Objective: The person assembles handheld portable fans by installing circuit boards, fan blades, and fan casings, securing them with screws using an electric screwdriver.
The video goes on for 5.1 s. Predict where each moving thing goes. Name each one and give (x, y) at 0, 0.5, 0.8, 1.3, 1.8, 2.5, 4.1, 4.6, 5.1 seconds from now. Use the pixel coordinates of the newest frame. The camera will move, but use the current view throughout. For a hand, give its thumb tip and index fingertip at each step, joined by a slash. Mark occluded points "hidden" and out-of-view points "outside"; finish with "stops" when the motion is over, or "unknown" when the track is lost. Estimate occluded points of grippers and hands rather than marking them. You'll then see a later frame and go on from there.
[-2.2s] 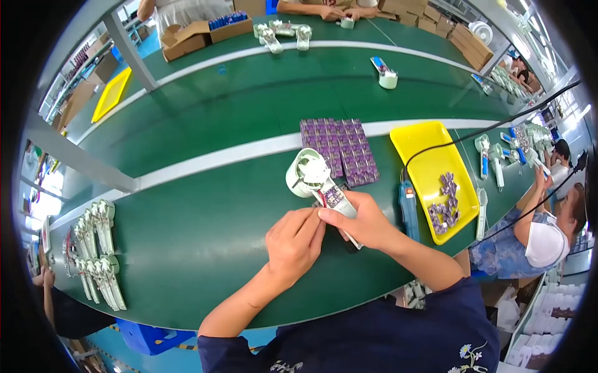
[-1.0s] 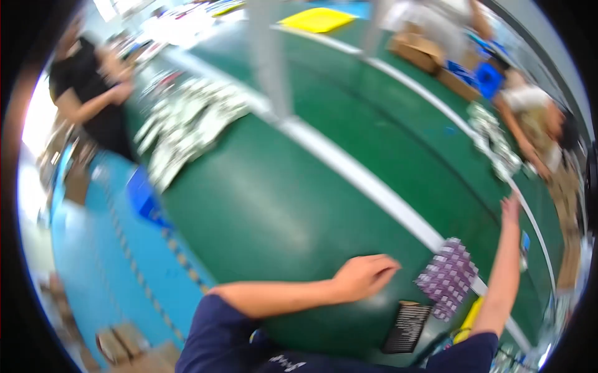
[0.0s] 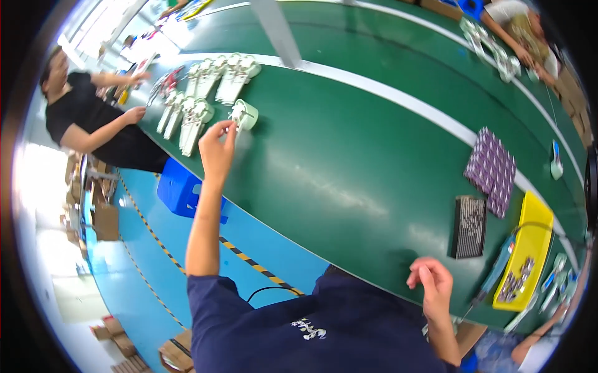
pale green handheld fan casing: (240, 123) (395, 229) (404, 230) (404, 238) (397, 241) (414, 243) stops
small purple circuit board: hidden hidden hidden hidden (512, 278) (407, 268) (423, 251) (415, 251) (413, 251)
left hand: (233, 124)/(231, 121) (397, 223)/(401, 220) (408, 233)/(412, 228) (398, 236)/(407, 233) (392, 233)/(399, 230) (405, 237)/(411, 234) stops
right hand: (422, 266)/(413, 269) (397, 263)/(413, 232) (397, 266)/(406, 232) (492, 286)/(494, 277) (508, 280)/(512, 272) (433, 256)/(435, 248) (421, 261)/(431, 243) (413, 261)/(424, 245) (414, 261)/(423, 246)

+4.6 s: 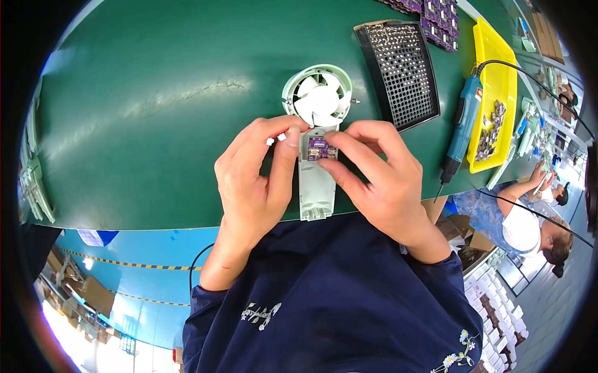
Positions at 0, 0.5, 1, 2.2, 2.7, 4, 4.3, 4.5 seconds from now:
pale green handheld fan casing: (318, 135) (318, 135) (313, 127) (304, 129) (298, 130) (319, 126) stops
small purple circuit board: (321, 149) (319, 151) (312, 142) (310, 141) (304, 140) (323, 138) (325, 137) (327, 136)
teal electric screwdriver: (462, 125) (462, 125) (462, 125) (518, 149) (532, 148) (523, 214) (471, 242) (471, 233)
left hand: (293, 130)/(296, 127) (294, 138)/(299, 131) (287, 132)/(293, 127) (295, 151)/(298, 141) (289, 149)/(293, 138) (305, 146)/(307, 133) (310, 146)/(310, 132) (314, 145)/(313, 133)
right hand: (328, 161)/(334, 135) (329, 161)/(333, 137) (324, 155)/(325, 129) (536, 176)/(526, 129) (537, 212)/(557, 132) (534, 297)/(576, 230) (465, 340)/(558, 270) (477, 323)/(561, 242)

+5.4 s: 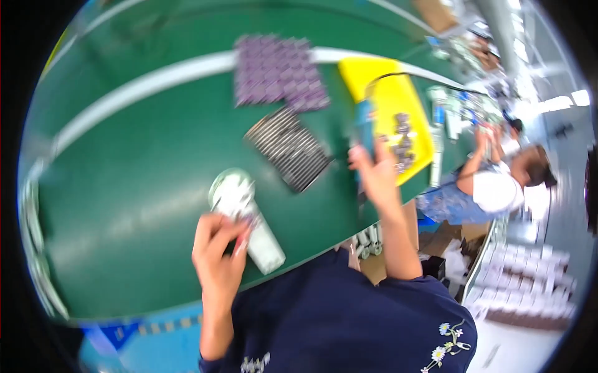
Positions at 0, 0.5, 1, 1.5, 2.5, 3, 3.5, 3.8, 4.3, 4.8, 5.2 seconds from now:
pale green handheld fan casing: (247, 219) (227, 216) (215, 189) (261, 151) (249, 148) (246, 141) (241, 81) outside outside outside outside
pale green handheld fan casing: hidden (31, 214) (31, 214) (31, 214) (31, 214) (31, 214) (31, 214) (31, 214) (31, 214) (31, 214) (40, 198)
small purple circuit board: (249, 224) (237, 220) (224, 192) (266, 158) (255, 155) (251, 147) (243, 96) hidden hidden hidden hidden
left hand: (245, 232)/(242, 225) (234, 229)/(230, 223) (205, 206)/(207, 201) (239, 171)/(245, 166) (236, 177)/(240, 165) (237, 174)/(237, 159) (229, 135)/(228, 114) (184, 128)/(183, 117) (206, 138)/(206, 131) (165, 126)/(159, 112) unknown
right hand: (359, 149)/(367, 136) (252, 243)/(238, 227) (242, 215)/(228, 198) (271, 181)/(260, 168) (260, 179)/(252, 166) (253, 177)/(246, 159) (223, 108)/(229, 107) outside outside outside (275, 173)/(264, 171)

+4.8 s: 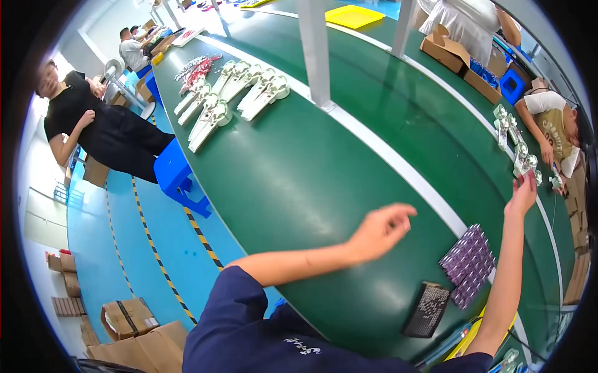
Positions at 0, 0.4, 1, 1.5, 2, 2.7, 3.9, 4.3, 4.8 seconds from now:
pale green handheld fan casing: (266, 97) (271, 97) (266, 97) (268, 95) (318, 171) (374, 312) stops
small purple circuit board: hidden hidden hidden hidden hidden hidden (462, 358) (432, 363) (369, 318)
left hand: (405, 224)/(410, 212) (269, 98)/(253, 86) (273, 91)/(270, 87) (268, 88)/(264, 88) (308, 163)/(304, 159) (366, 307)/(368, 302) (361, 300)/(367, 299) (367, 305)/(372, 303) (373, 303)/(374, 301)
right hand: (532, 179)/(532, 175) (431, 331)/(429, 325) (442, 332)/(440, 327) (434, 332)/(432, 329) (343, 303)/(353, 284) (349, 323)/(362, 306) (455, 359)/(460, 355) (442, 366)/(443, 355) (365, 326)/(378, 316)

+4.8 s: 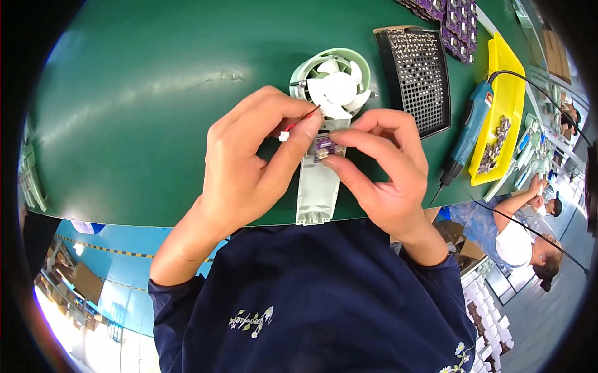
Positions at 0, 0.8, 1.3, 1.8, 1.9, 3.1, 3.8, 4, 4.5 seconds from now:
pale green handheld fan casing: (324, 131) (324, 129) (323, 133) (324, 136) (324, 135) (299, 128) (312, 129) (309, 131) (320, 127)
small purple circuit board: (326, 147) (325, 143) (324, 145) (323, 149) (328, 149) (305, 140) (317, 142) (313, 144) (326, 140)
teal electric screwdriver: (468, 131) (468, 131) (468, 131) (468, 131) (468, 131) (539, 167) (542, 164) (533, 176) (450, 285)
left hand: (309, 121)/(307, 114) (307, 123)/(305, 117) (308, 125)/(306, 119) (310, 136)/(314, 127) (308, 149)/(319, 137) (287, 151)/(293, 141) (296, 152)/(305, 142) (293, 155)/(300, 145) (298, 153)/(310, 141)
right hand: (332, 163)/(339, 135) (331, 155)/(337, 131) (330, 157)/(335, 133) (329, 158)/(333, 138) (327, 159)/(333, 138) (547, 237)/(573, 169) (542, 224)/(568, 145) (540, 243)/(571, 172) (426, 367)/(527, 328)

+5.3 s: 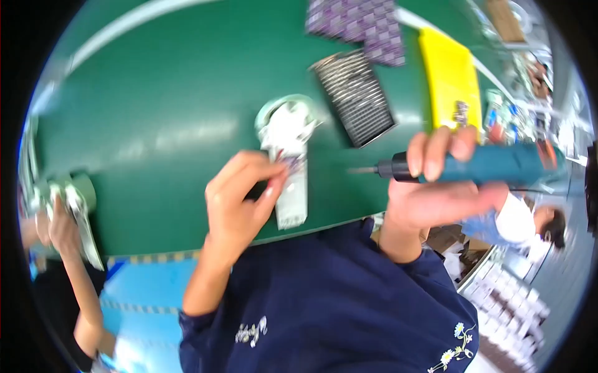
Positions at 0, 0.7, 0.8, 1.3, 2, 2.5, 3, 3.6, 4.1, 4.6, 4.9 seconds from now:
pale green handheld fan casing: (290, 157) (279, 94) (258, 82) (238, 77) (300, 76) (303, 77) (296, 74) outside outside hidden hidden
small purple circuit board: (292, 163) (280, 104) (262, 88) (246, 86) (304, 87) (307, 90) (301, 86) outside hidden hidden hidden
teal electric screwdriver: (472, 164) (415, 123) stops
left hand: (277, 178)/(278, 168) (267, 122)/(267, 110) (254, 106)/(254, 95) (220, 100)/(222, 94) (273, 112)/(275, 103) (279, 114)/(279, 103) (281, 115)/(281, 103) (259, 99)/(247, 70) (276, 118)/(274, 112) (182, 83)/(161, 61) (107, 122)/(91, 87)
right hand: (480, 207)/(475, 132) (287, 131)/(272, 114) (274, 117)/(262, 102) (267, 110)/(254, 94) (308, 108)/(298, 100) (311, 110)/(300, 100) (302, 107)/(294, 101) outside outside outside (190, 161)/(185, 142)

